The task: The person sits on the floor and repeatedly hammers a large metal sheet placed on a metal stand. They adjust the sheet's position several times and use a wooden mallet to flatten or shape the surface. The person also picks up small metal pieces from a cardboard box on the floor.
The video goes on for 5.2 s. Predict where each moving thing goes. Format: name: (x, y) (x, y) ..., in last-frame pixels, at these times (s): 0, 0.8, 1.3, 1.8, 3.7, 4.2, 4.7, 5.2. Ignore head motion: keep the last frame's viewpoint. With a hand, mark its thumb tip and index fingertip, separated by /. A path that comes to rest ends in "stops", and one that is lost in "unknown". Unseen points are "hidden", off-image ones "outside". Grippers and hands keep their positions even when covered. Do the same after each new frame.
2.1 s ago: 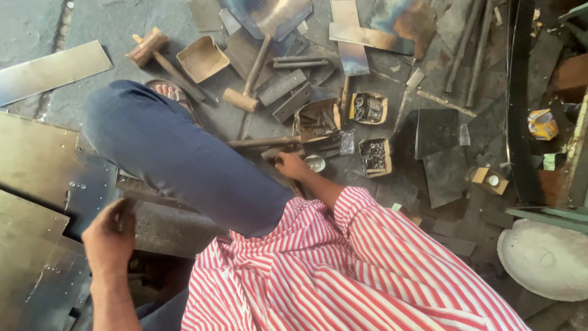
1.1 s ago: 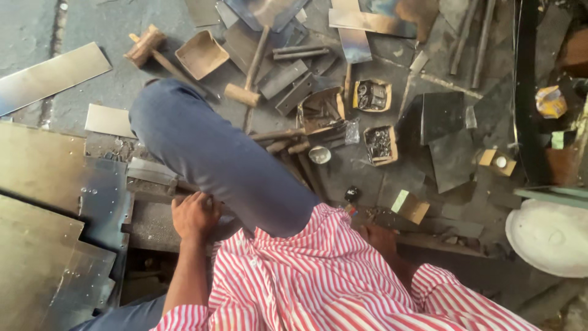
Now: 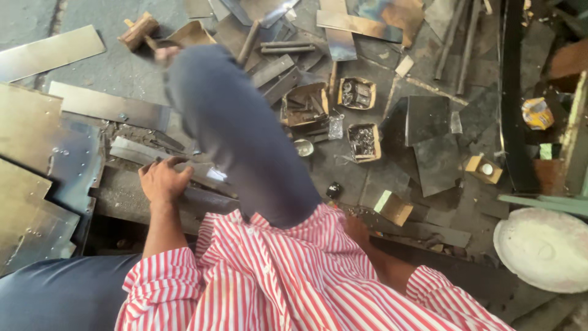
wooden-handled hammer: hidden (223, 126) (220, 132) hidden outside outside outside (231, 15)
left hand: (190, 169)/(183, 159) (179, 159)/(175, 161) (178, 156)/(172, 156) (214, 172)/(214, 163) unknown
right hand: (337, 224)/(340, 222) (275, 146)/(279, 144) (262, 151)/(267, 149) (305, 165)/(312, 166) outside outside (285, 14)/(287, 16) (250, 47)/(251, 46)

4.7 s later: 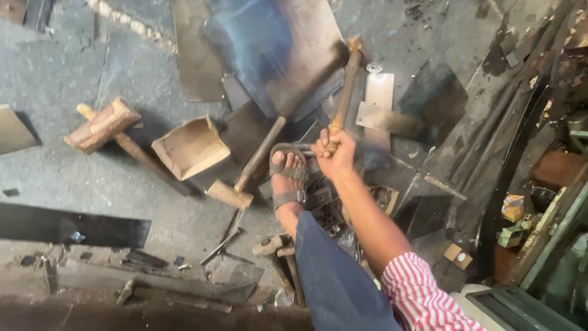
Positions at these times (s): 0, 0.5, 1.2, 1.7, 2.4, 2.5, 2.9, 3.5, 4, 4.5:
wooden-handled hammer: (347, 88) (253, 110) (255, 104) stops
left hand: outside/(253, 325) outside (313, 128)/(286, 115) outside outside outside outside outside outside outside/(439, 2)
right hand: (331, 138)/(331, 135) (287, 209)/(285, 195) (461, 286)/(451, 289) (562, 145)/(535, 156) outside outside outside (378, 14)/(383, 49) (395, 20)/(404, 52) outside/(451, 16)

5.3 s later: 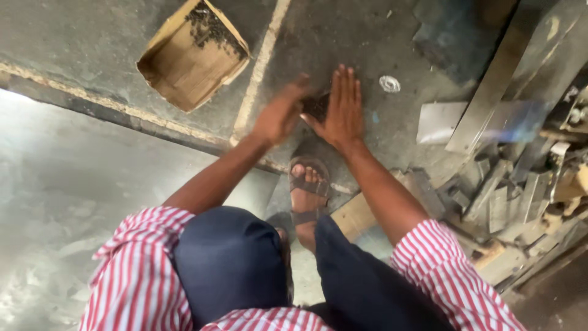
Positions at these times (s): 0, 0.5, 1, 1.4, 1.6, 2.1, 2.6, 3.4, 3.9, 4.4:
shallow cardboard box with small nails: (194, 55) (194, 55) (212, 59) (248, 61) (248, 67) (248, 67) (248, 67) (268, 67) (278, 61) (278, 61)
bunch of small dark nails: (316, 105) (320, 109) (325, 114) (330, 115) (292, 96) (261, 102) stops
left hand: (297, 104)/(305, 82) (239, 110)/(246, 98) (233, 102)/(242, 86) (261, 121)/(275, 105) (271, 144)/(276, 124) (300, 140)/(301, 108) (264, 126)/(280, 113) (238, 97)/(226, 82) (271, 152)/(271, 140) (279, 124)/(283, 99)
right hand: (304, 114)/(342, 70) (294, 127)/(281, 116) (327, 130)/(324, 122) (322, 118)/(321, 109) (294, 94)/(299, 76) (319, 149)/(344, 115) (305, 144)/(290, 129) (292, 102)/(295, 93) (325, 168)/(339, 133) (293, 135)/(306, 97)

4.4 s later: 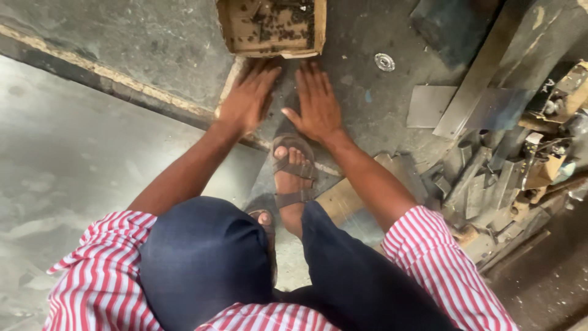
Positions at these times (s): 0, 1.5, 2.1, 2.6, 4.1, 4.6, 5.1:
dark blue-tinted metal sheet piece: (452, 28) (452, 28) (441, 36) (465, 21) hidden hidden hidden
left hand: (269, 94)/(275, 66) (225, 34)/(218, 21) (232, 56)/(222, 41) (230, 56)/(221, 41) (235, 53)/(226, 42) (232, 54)/(222, 39) (231, 52)/(222, 48)
right hand: (283, 109)/(299, 67) (290, 54)/(294, 40) (440, 62)/(435, 61) (402, 77)/(438, 66) (315, 120)/(319, 89) (306, 129)/(323, 93) (338, 140)/(325, 128)

